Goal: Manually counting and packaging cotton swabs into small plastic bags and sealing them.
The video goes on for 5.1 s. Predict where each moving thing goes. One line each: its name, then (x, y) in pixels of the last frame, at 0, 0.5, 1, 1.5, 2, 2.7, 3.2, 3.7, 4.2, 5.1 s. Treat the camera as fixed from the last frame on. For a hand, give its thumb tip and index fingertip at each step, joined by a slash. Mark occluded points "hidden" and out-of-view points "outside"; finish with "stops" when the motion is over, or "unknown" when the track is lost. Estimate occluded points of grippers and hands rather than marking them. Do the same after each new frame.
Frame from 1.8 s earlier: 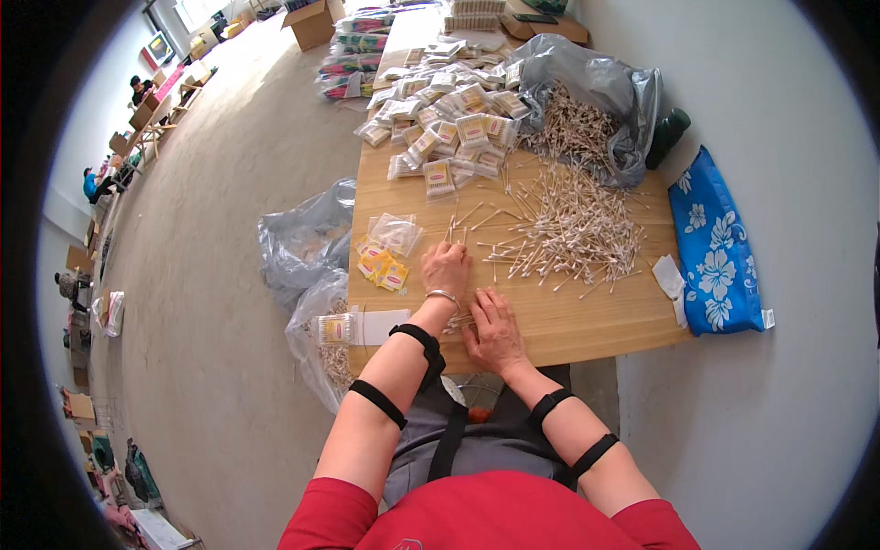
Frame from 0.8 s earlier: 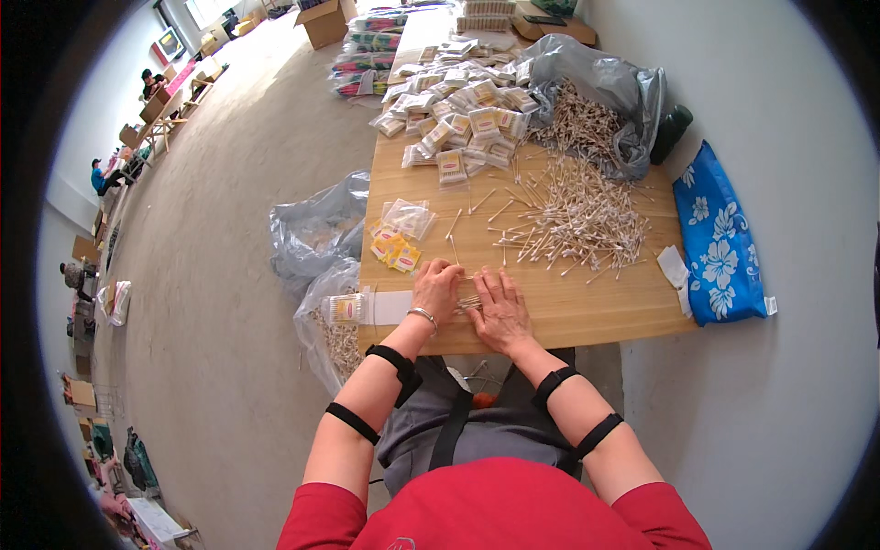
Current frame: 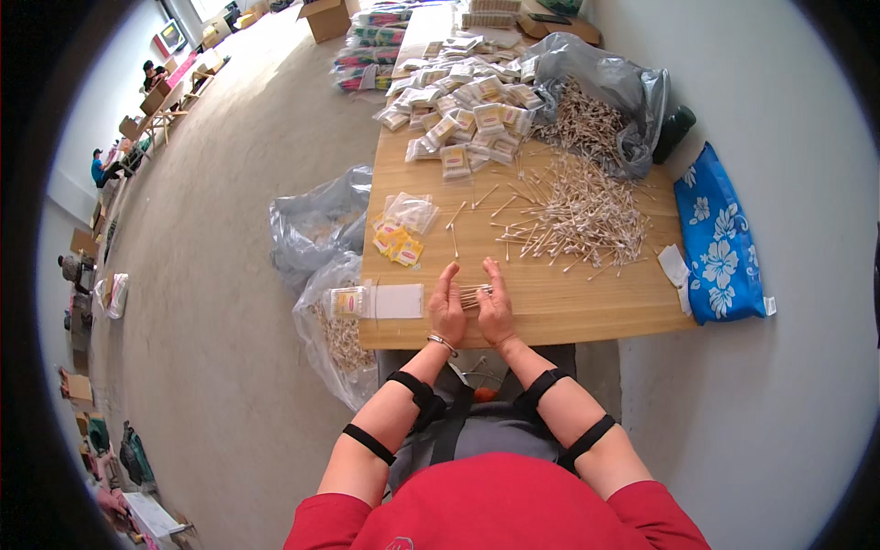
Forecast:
bunch of cotton swabs: (472, 296) (458, 293) (459, 304) (466, 292) (466, 292) (456, 288) (454, 299) (458, 295) stops
left hand: (457, 284)/(450, 264) (428, 277)/(437, 262) (431, 279)/(437, 263) (426, 275)/(434, 259) (425, 268)/(432, 253) (429, 269)/(442, 254) (425, 270)/(436, 255) (426, 270)/(436, 254) (436, 275)/(444, 259) (431, 274)/(443, 258)
right hand: (481, 293)/(486, 261) (454, 316)/(470, 268) (457, 332)/(464, 287) (469, 306)/(486, 259) (489, 278)/(504, 247) (449, 322)/(463, 274) (451, 327)/(458, 283) (470, 290)/(468, 260) (472, 279)/(470, 259) (476, 275)/(475, 255)

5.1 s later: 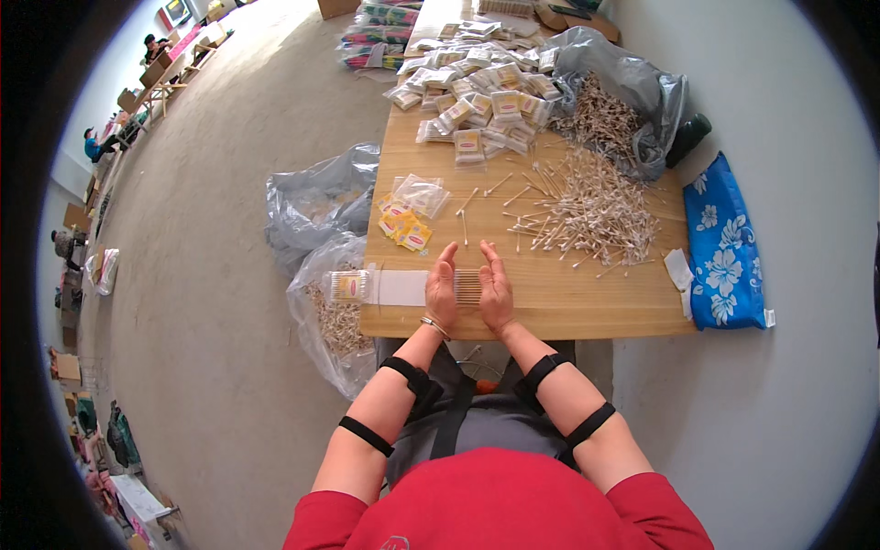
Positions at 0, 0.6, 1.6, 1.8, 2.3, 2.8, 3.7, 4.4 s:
left hand: (439, 262)/(450, 245) (443, 261)/(456, 246) (474, 335)/(466, 297) (476, 335)/(465, 295) (478, 329)/(464, 292) (479, 322)/(463, 285) (475, 312)/(460, 277) (462, 307)/(456, 272)
right hand: (484, 265)/(483, 244) (463, 322)/(482, 270) (460, 328)/(479, 269) (460, 328)/(479, 269) (468, 325)/(480, 270) (470, 324)/(480, 270) (461, 327)/(479, 270) (462, 328)/(478, 271)

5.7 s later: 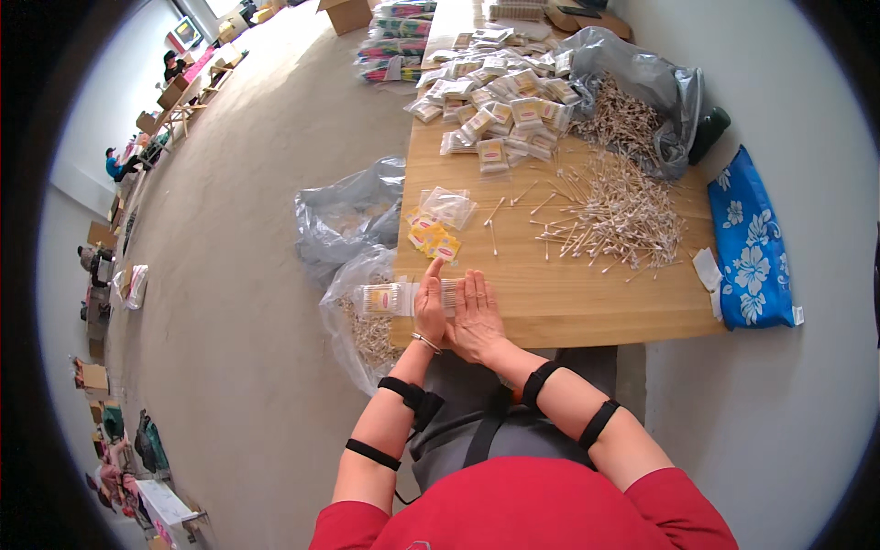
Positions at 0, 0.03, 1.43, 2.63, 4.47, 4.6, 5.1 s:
bunch of cotton swabs: (450, 297) (447, 298) (426, 301) (422, 301) (409, 298) stops
left hand: (432, 277)/(438, 260) (431, 276)/(436, 259) (395, 283)/(409, 267) (403, 286)/(407, 269) (375, 282)/(381, 291) (369, 282)/(380, 287) (359, 282)/(386, 271)
right hand: (444, 325)/(464, 280) (441, 324)/(462, 279) (424, 328)/(440, 283) (421, 329)/(436, 283) (401, 321)/(420, 278) (409, 299)/(429, 262) (408, 291)/(416, 261)

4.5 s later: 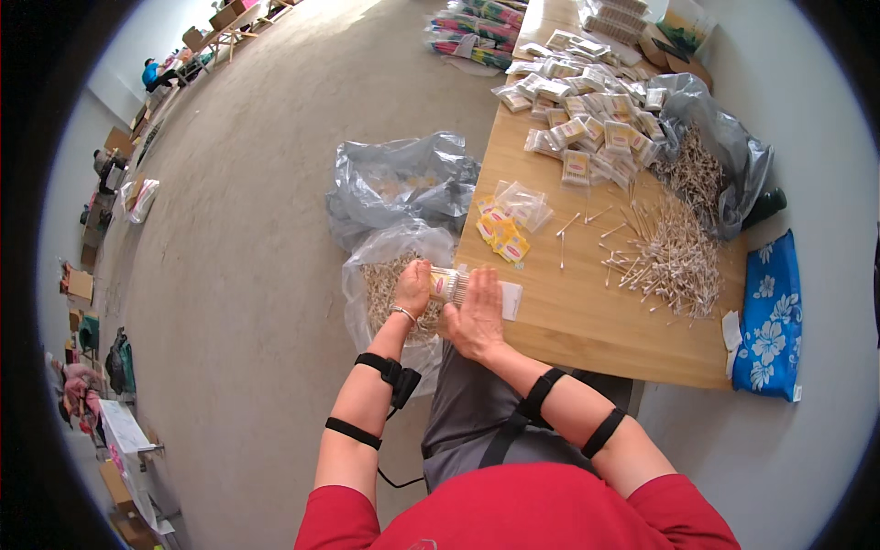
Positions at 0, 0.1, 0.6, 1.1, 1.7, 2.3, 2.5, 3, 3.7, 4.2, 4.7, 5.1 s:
small clear swab bag with yellow label: (441, 282) (442, 282) (441, 285) (438, 283) (420, 278) (428, 280) (424, 280) (434, 278) (431, 274) (417, 277) (441, 290) (544, 337)
left hand: (426, 258)/(427, 268) (420, 256)/(427, 263) (413, 254)/(440, 249) (415, 261)/(430, 256) (443, 277)/(445, 275) (449, 276)/(449, 275) (432, 277)/(437, 273) (427, 269)/(430, 266) (439, 264)/(443, 273) (403, 256)/(404, 267) (436, 282)/(441, 280) (552, 333)/(552, 327)
right hand: (447, 307)/(479, 268) (465, 287)/(494, 255) (469, 279)/(482, 250) (446, 279)/(456, 249) (437, 278)/(437, 254) (437, 275)/(444, 252) (436, 273)/(444, 252) (443, 276)/(448, 249) (441, 281)/(449, 250) (436, 282)/(454, 244) (472, 253)/(449, 256) (536, 299)/(537, 299)

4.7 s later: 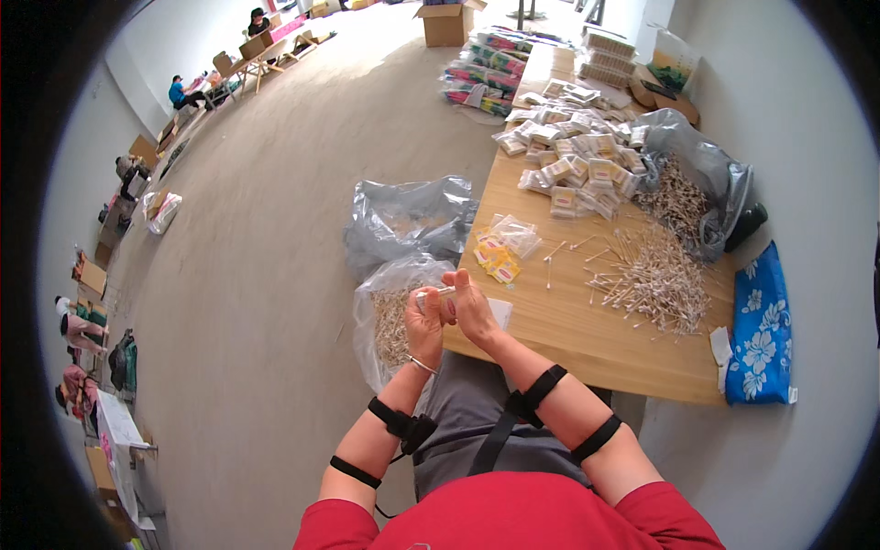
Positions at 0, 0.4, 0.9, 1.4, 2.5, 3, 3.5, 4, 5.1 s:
small clear swab bag with yellow label: (439, 298) (527, 339) (530, 355) (527, 344) (546, 336) (548, 333) (547, 336) (549, 336) (555, 333)
left hand: (435, 291)/(440, 292) (537, 339)/(537, 335) (550, 366)/(556, 354) (543, 362)/(547, 355) (546, 326)/(543, 330) (543, 330)/(543, 320) (545, 341)/(547, 326) (546, 342)/(548, 327) (540, 340)/(549, 336)
right hand: (466, 268)/(449, 276) (521, 307)/(524, 310) (529, 352)/(520, 328) (544, 353)/(544, 343) (555, 328)/(558, 331) (559, 334)/(558, 328) (559, 342)/(558, 328) (555, 339)/(555, 327) (569, 341)/(566, 331)

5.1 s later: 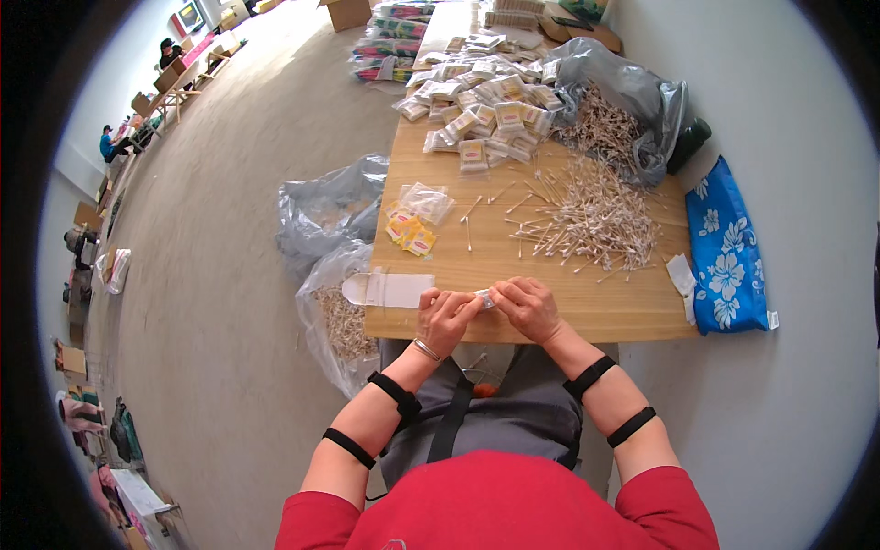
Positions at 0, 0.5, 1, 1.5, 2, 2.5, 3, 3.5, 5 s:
right hand: (501, 303)/(495, 293) (488, 300)/(488, 290) (484, 293)/(491, 293) (497, 305)/(488, 296) (495, 299)/(495, 289) (489, 297)/(490, 296) (498, 299)/(504, 296) (493, 292)/(500, 294) (501, 304)/(494, 293)

